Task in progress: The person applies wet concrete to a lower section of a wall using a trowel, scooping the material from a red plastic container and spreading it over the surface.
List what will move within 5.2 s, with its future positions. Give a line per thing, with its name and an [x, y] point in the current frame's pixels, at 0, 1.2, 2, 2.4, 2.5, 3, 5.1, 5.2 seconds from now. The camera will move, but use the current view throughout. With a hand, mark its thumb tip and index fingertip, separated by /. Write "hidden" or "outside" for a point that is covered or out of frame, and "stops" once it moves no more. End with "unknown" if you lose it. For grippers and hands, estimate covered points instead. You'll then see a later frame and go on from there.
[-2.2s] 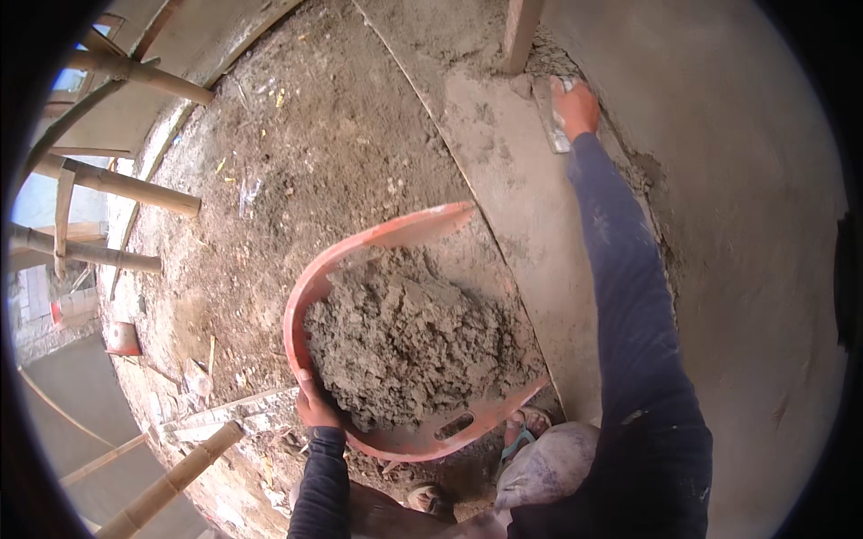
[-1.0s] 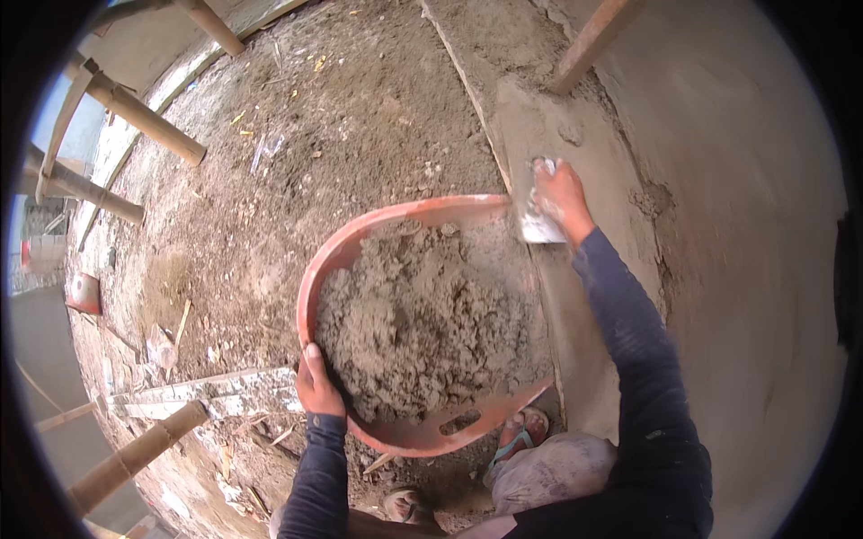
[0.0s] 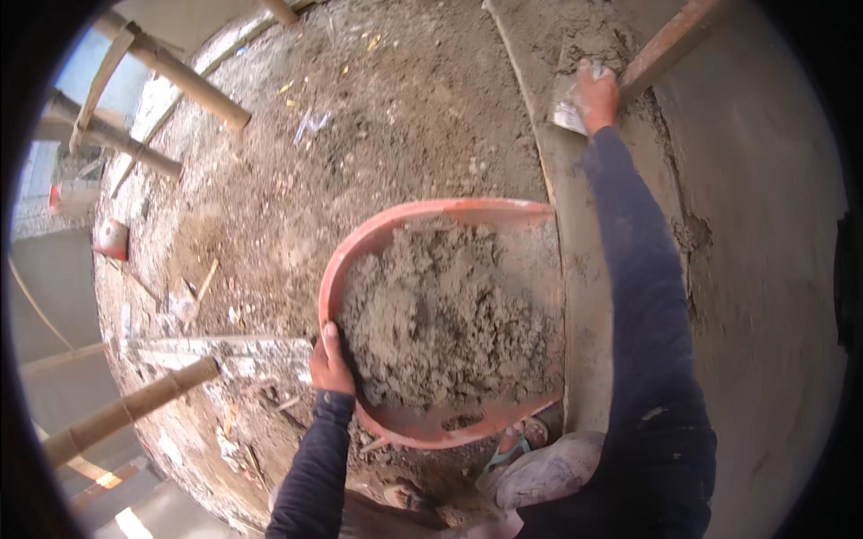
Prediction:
metal plastering trowel: [572, 94] [503, 371] [615, 210] [662, 290] [661, 309] [661, 312] [660, 260] [661, 271]
red plastic scoop of concrete: [442, 323] [445, 338] [463, 316] [457, 312] [457, 313] stops
left hand: [331, 327]/[339, 328] [342, 315]/[343, 295] [341, 279]/[332, 269] [329, 280]/[324, 272] [330, 278]/[324, 272] [327, 279]/[322, 272] [334, 277]/[323, 271] [335, 277]/[326, 270]
right hand: [586, 62]/[600, 74] [513, 416]/[516, 400] [635, 184]/[638, 197] [678, 288]/[662, 291] [677, 308]/[663, 310] [674, 305]/[680, 316] [680, 235]/[691, 230] [677, 248]/[688, 242]

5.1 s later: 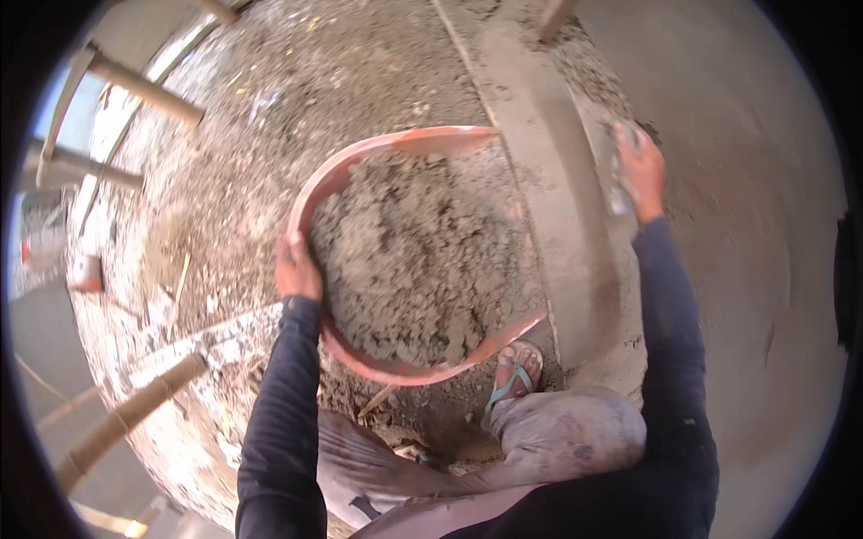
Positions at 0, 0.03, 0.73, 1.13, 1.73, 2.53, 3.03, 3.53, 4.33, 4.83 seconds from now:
metal plastering trowel: [605, 159] [607, 166] [479, 244] [596, 239] [586, 242] [591, 242] [577, 286] [597, 303] [581, 303] [581, 303]
red plastic scoop of concrete: [418, 253] [417, 255] [410, 257] [422, 253] [409, 248] [419, 259] [420, 257] [413, 261] [430, 260] [374, 242]
left hand: [295, 235]/[285, 238] [296, 234]/[288, 235] [318, 229]/[290, 216] [302, 209]/[299, 214] [314, 230]/[299, 246] [308, 236]/[296, 245] [306, 231]/[293, 232] [314, 226]/[303, 226] [354, 175]/[349, 162] [287, 201]/[285, 191]
right hand: [617, 129]/[629, 128] [616, 139]/[628, 136] [491, 283]/[489, 273] [604, 238]/[613, 246] [601, 245]/[615, 242] [598, 262]/[616, 262] [587, 288]/[607, 300] [605, 300]/[622, 312] [488, 352]/[466, 352] [472, 309]/[473, 313]

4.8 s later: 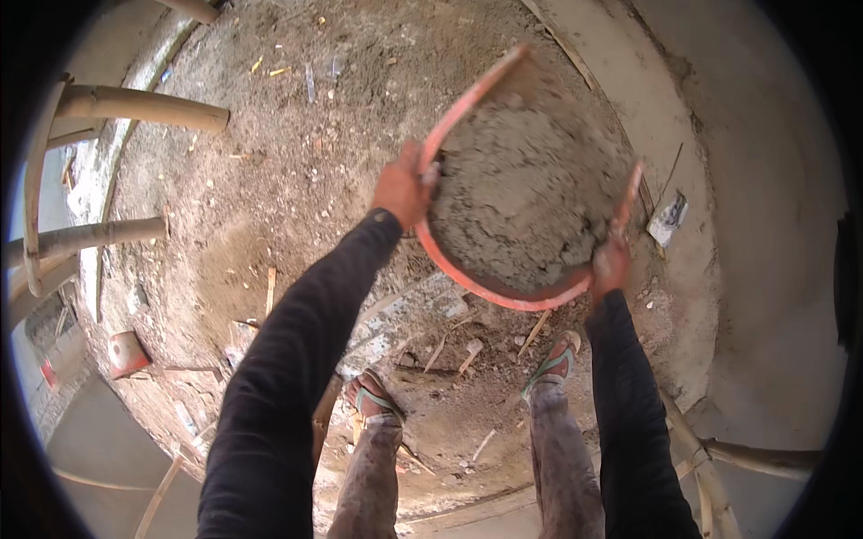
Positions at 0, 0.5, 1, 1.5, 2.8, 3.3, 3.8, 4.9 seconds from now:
metal plastering trowel: [669, 205] [669, 205] [669, 205] [647, 193] outside outside outside outside
red plastic scoop of concrete: [526, 186] [350, 143] [327, 145] [327, 154] [352, 159] [353, 172] [355, 162] [356, 146]
left hand: [434, 165]/[422, 156] [225, 160]/[223, 160] [287, 231]/[281, 244] [287, 244]/[277, 252] [290, 247]/[284, 252] [290, 257]/[285, 266] [280, 238]/[286, 240] [277, 231]/[290, 236]
right hand: [611, 225]/[600, 229] [432, 150]/[428, 169] [609, 214]/[635, 223] [656, 178]/[669, 188] outside outside outside outside

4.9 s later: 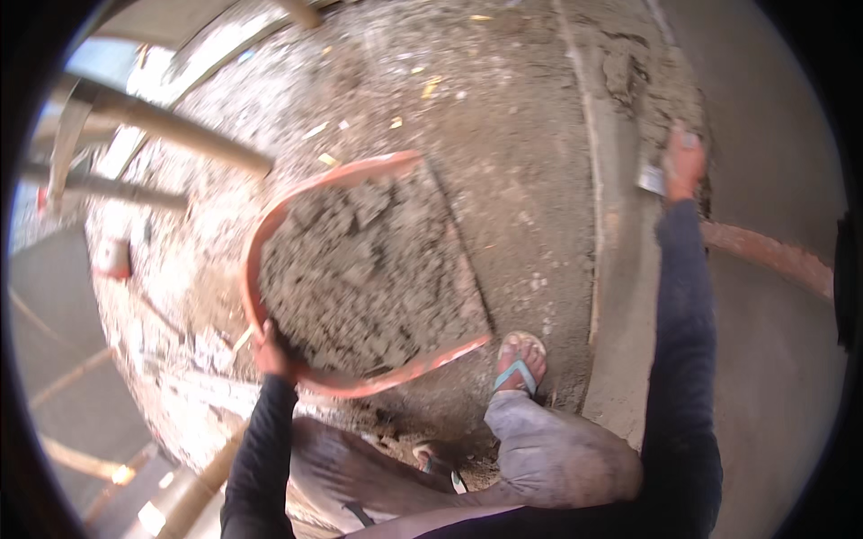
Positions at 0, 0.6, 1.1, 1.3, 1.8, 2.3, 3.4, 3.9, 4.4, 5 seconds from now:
metal plastering trowel: [655, 151] [469, 237] [624, 240] [636, 185] [652, 168] [568, 228] [641, 181] [645, 289] [639, 178] [558, 274]
red plastic scoop of concrete: [361, 276] [309, 330] [365, 303] [370, 292] [380, 276] [369, 292] [344, 284] [364, 287] [346, 289] [353, 285]
left hand: [266, 325]/[275, 330] [243, 327]/[264, 314] [253, 323]/[267, 317] [251, 323]/[262, 313] [274, 327]/[254, 317] [244, 317]/[259, 306] [255, 332]/[244, 325] [257, 320]/[264, 318] stops
right hand: [670, 121]/[676, 135] [472, 271]/[489, 251] [635, 220]/[635, 229] [653, 170]/[653, 176] [663, 151]/[670, 163] [530, 248]/[537, 236] [612, 145]/[614, 147] [633, 255]/[634, 253] [641, 167]/[640, 175] [541, 302]/[556, 294]

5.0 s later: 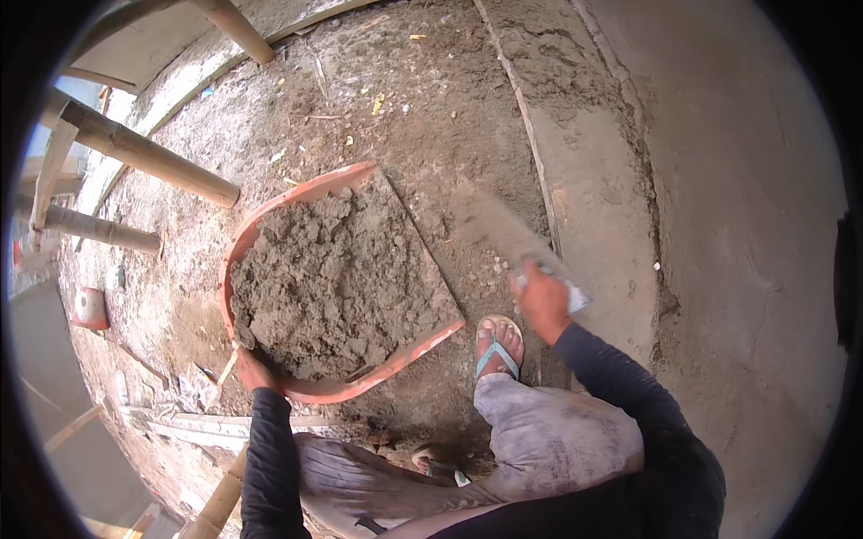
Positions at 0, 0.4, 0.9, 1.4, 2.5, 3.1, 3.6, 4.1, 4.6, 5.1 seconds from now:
metal plastering trowel: [523, 249] [504, 250] [514, 272] [529, 124] [572, 95] [498, 109] [252, 331] [550, 271] hidden hidden
red plastic scoop of concrete: [334, 286] [342, 280] [342, 281] [336, 286] [328, 296] [336, 289] [339, 262] stops
left hand: [243, 344]/[251, 342] [244, 340]/[254, 339] [245, 337]/[255, 333] [250, 352]/[247, 350] [259, 369]/[243, 363] [247, 340]/[257, 336] [247, 372]/[265, 351] [254, 379]/[243, 374] [231, 353]/[223, 347] [192, 464]/[174, 456]
right hand: [512, 280]/[526, 271] [497, 267]/[506, 256] [526, 276]/[536, 276] [543, 115]/[551, 127] [576, 68]/[593, 78] [533, 128]/[538, 105] [278, 366]/[269, 355] [527, 247]/[543, 226] [612, 330]/[624, 321] [608, 311]/[612, 291]

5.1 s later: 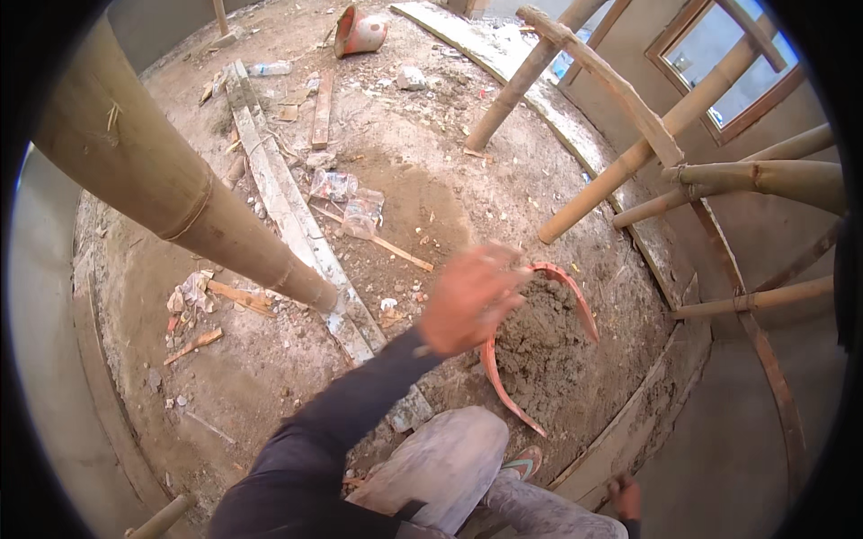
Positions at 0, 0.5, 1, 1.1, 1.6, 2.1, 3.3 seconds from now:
right hand: [606, 484]/[612, 479] [589, 315]/[602, 314] [557, 80]/[572, 63] [560, 64]/[579, 45] [569, 75]/[581, 59] [565, 68]/[580, 65] [531, 47]/[530, 61]

